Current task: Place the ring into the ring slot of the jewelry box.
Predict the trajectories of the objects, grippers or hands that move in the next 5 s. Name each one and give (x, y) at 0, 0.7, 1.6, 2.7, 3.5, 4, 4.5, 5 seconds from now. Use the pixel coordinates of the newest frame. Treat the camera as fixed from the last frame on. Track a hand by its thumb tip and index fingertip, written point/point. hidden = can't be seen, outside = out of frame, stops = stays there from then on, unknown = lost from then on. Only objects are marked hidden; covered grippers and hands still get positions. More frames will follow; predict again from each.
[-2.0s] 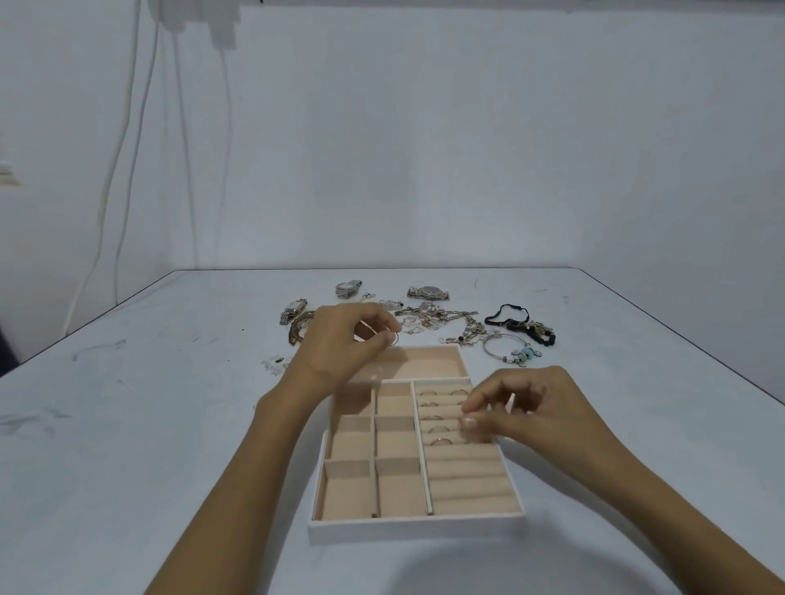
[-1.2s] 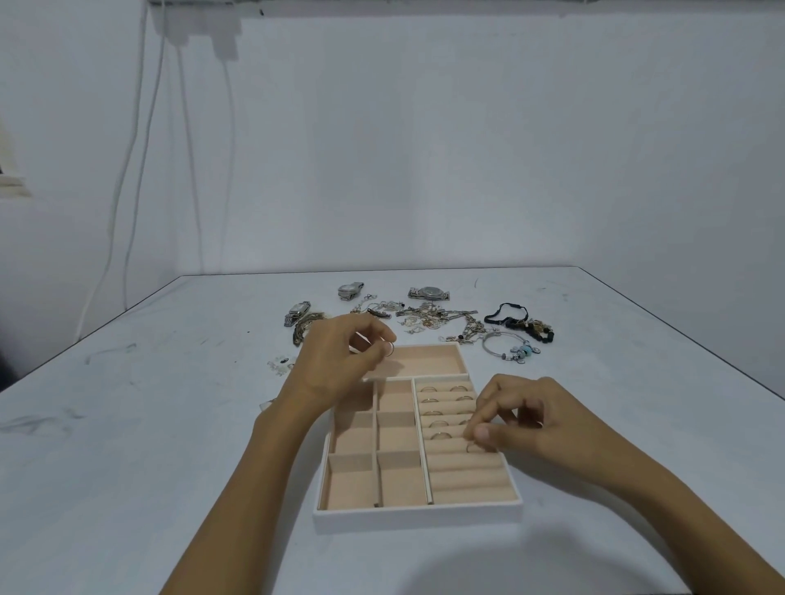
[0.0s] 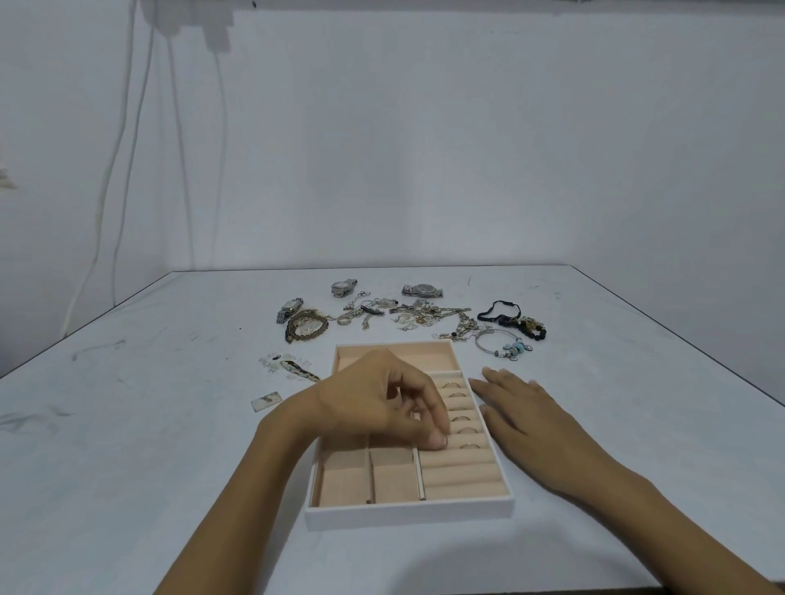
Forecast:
left hand: (445, 443)/(447, 428) (442, 437)/(448, 431) (441, 442)/(449, 435) (319, 351)/(324, 342) stops
right hand: (481, 400)/(465, 371) (481, 400)/(463, 370) (481, 401)/(463, 371) (467, 317)/(459, 322) (417, 309)/(409, 312) (431, 305)/(428, 311) (408, 312)/(403, 311) (416, 311)/(420, 306)

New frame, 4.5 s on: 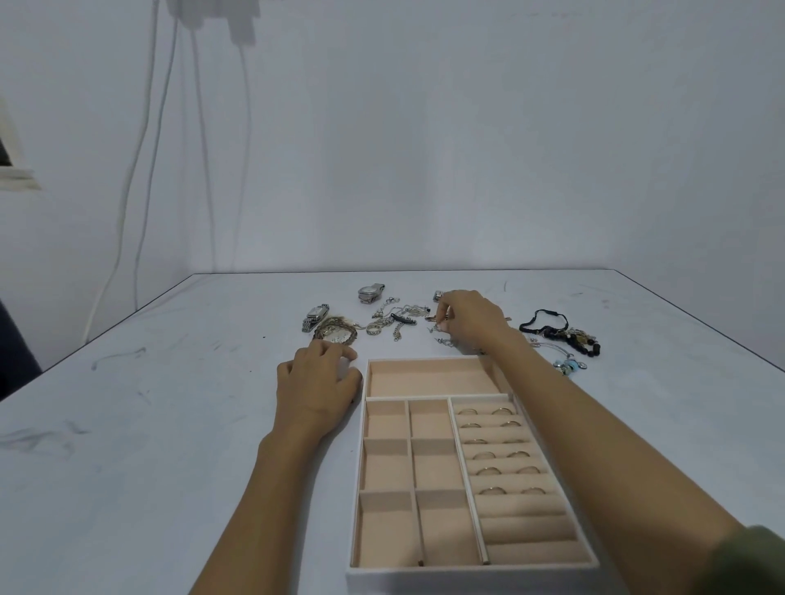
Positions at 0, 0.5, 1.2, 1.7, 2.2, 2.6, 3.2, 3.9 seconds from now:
gold ring: hidden hidden hidden (481, 336) (484, 322) (546, 503) (541, 513) (546, 513)
right hand: (442, 322)/(437, 320) (453, 321)/(457, 316) (517, 324)/(514, 320) (492, 339)/(478, 335) (493, 330)/(489, 317) (539, 497)/(546, 492) (543, 511)/(530, 521) (541, 486)/(529, 499)

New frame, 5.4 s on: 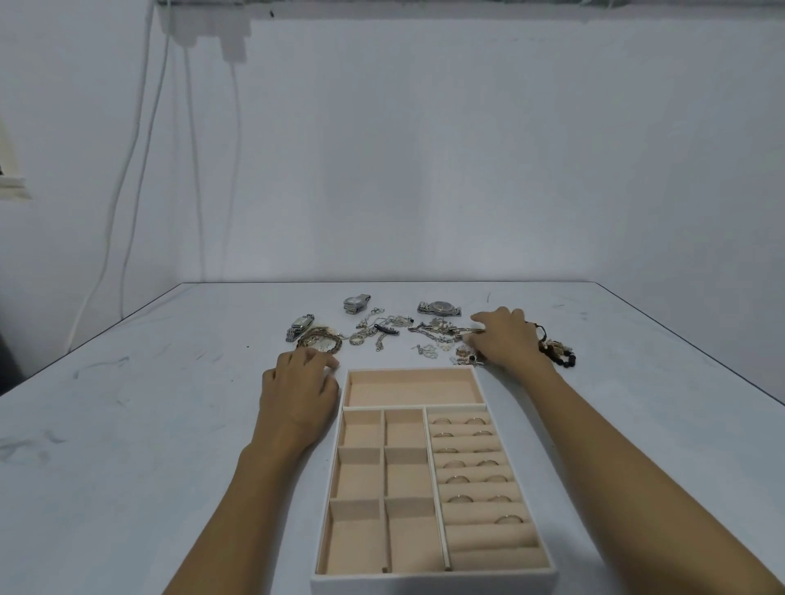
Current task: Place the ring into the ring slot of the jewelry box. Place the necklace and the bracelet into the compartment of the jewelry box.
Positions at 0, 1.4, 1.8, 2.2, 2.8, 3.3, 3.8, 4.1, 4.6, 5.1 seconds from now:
chunky chain-link necklace: (442, 330) (407, 264) (389, 316) (375, 325) (369, 315) (372, 323) (423, 345) (451, 356) (451, 350) (456, 377)
small beaded hoop: hidden (426, 334) (426, 334) (426, 334) (434, 333) (439, 332) (466, 310) (484, 314) (491, 314) (492, 315)
left hand: (325, 368)/(335, 357) (392, 294)/(406, 294) (379, 294)/(403, 287) (379, 296)/(390, 300) (362, 278)/(373, 305) (378, 289)/(377, 323) (438, 363)/(458, 360) (448, 362)/(470, 358) (464, 317)/(477, 309) (464, 341)/(473, 331)
right hand: (470, 331)/(476, 323) (422, 208)/(439, 209) (369, 269)/(372, 270) (400, 287)/(401, 282) (435, 348)/(433, 339) (450, 332)/(438, 326) (471, 304)/(464, 296) (488, 305)/(483, 297) (494, 305)/(488, 298) (496, 307)/(489, 298)

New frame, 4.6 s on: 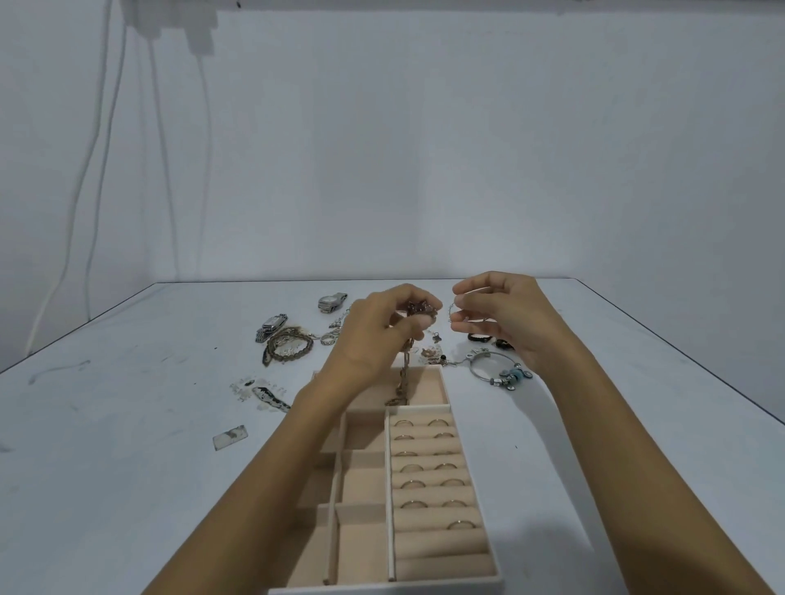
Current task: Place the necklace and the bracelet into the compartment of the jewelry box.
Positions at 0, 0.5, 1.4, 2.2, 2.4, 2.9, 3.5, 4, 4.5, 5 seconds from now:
chunky chain-link necklace: (407, 350) (416, 376) (416, 392) stops
small beaded hoop: (457, 312) (460, 313) (460, 319) (454, 319) (425, 322) (357, 422) (368, 438) stops
left hand: (426, 316)/(439, 308) (428, 339)/(437, 329) (401, 389)/(429, 375) (396, 378)/(417, 359) (324, 344)/(342, 336) (294, 384)/(295, 354) stops
right hand: (459, 303)/(453, 295) (461, 304)/(455, 296) (458, 312)/(453, 304) (450, 317)/(446, 308) (421, 327)/(418, 314) (365, 416)/(346, 404) (373, 432)/(353, 437) (429, 320)/(420, 316) (440, 342)/(437, 344) (433, 351)/(421, 347)

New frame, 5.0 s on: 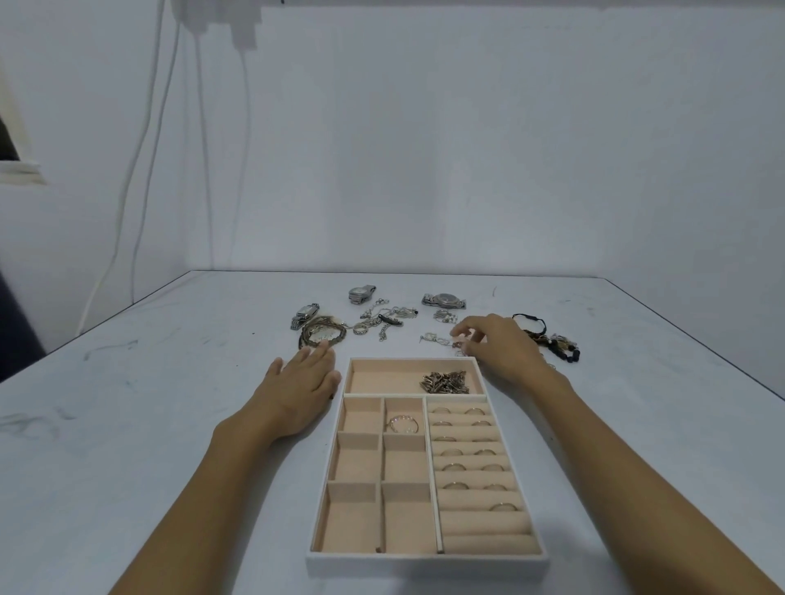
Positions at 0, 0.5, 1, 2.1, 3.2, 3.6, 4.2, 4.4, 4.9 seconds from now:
small silver chain piece: (433, 339) (433, 339) (435, 338) (371, 323) (363, 426) stops
gold charm bracelet: (462, 345) (484, 336) (481, 322) (442, 322) (370, 426) (357, 452) (351, 467) stops
left hand: (333, 369)/(333, 345) (334, 365)/(336, 354) (414, 320)/(427, 316) (367, 307)/(375, 308) (349, 370)/(346, 372) (314, 373)/(328, 367) (316, 371)/(331, 373) stops
right hand: (464, 345)/(452, 340) (487, 319)/(476, 320) (477, 310)/(471, 307) (447, 313)/(447, 303) (375, 420)/(368, 404) (355, 469)/(345, 453) (475, 318)/(464, 315) (475, 342)/(472, 346) (486, 327)/(482, 333)

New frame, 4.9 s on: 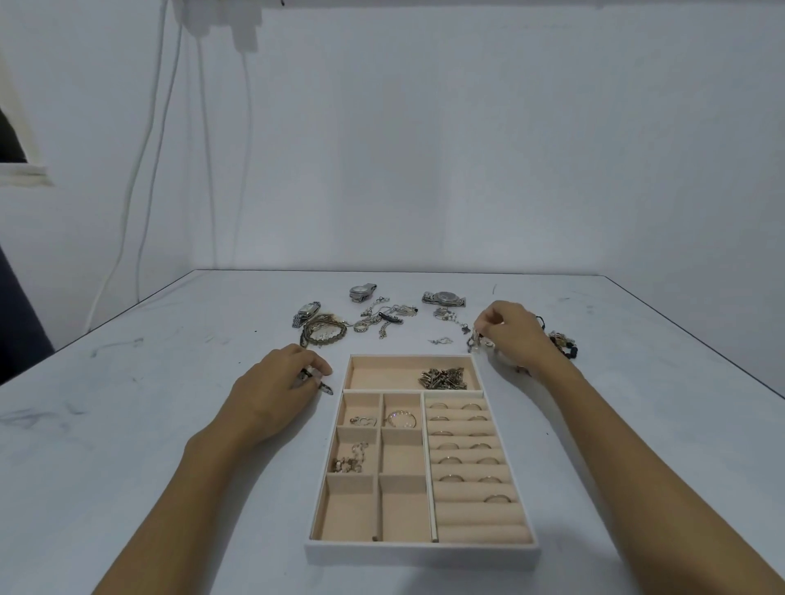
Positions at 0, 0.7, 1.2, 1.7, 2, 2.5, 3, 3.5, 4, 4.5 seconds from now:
gold dangling charm piece: (473, 340) (484, 294) (485, 330) (493, 323) (495, 314) (473, 308) (447, 317) (469, 322) stops
thin chain piece with black charms: (479, 356) (479, 356) (479, 356) (476, 336) (474, 325) (413, 301) (377, 299) (397, 323) (394, 339) (394, 344)
left hand: (318, 369)/(332, 370) (325, 360)/(339, 356) (472, 337)/(476, 335) (473, 352)/(466, 343) (472, 331)/(471, 334) (406, 289)/(412, 286) (375, 296)/(372, 295) (388, 321)/(392, 323) stops
right hand: (485, 324)/(480, 330) (483, 276)/(479, 277) (488, 317)/(489, 305) (496, 304)/(491, 298) (494, 292)/(490, 291) (474, 278)/(471, 272) (457, 289)/(452, 284) (470, 294)/(465, 288) stops

